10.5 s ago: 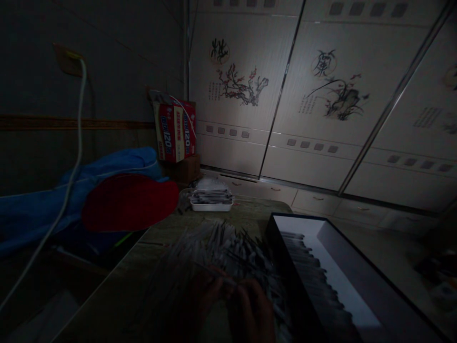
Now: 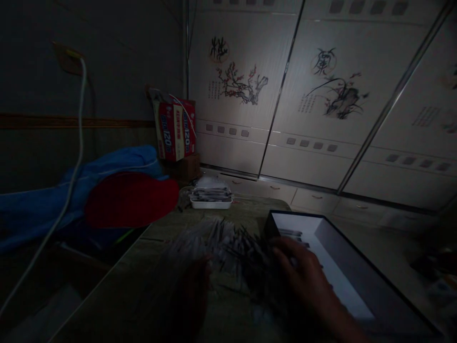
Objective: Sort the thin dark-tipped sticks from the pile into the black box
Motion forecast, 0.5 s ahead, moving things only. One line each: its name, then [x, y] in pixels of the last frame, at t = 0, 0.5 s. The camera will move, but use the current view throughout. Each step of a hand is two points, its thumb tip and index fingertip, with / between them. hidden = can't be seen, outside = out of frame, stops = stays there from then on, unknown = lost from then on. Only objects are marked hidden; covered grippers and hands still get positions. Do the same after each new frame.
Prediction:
left hand: [207, 264]/[209, 260] [197, 262]/[201, 254]
right hand: [277, 250]/[270, 243] [231, 276]/[222, 270]

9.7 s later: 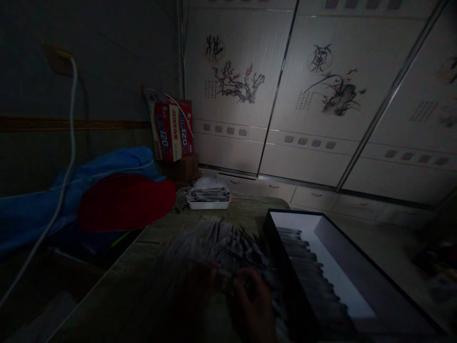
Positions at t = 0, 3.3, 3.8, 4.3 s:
right hand: [235, 280]/[233, 280] [235, 295]/[229, 287] [229, 291]/[227, 287] [228, 299]/[226, 290]

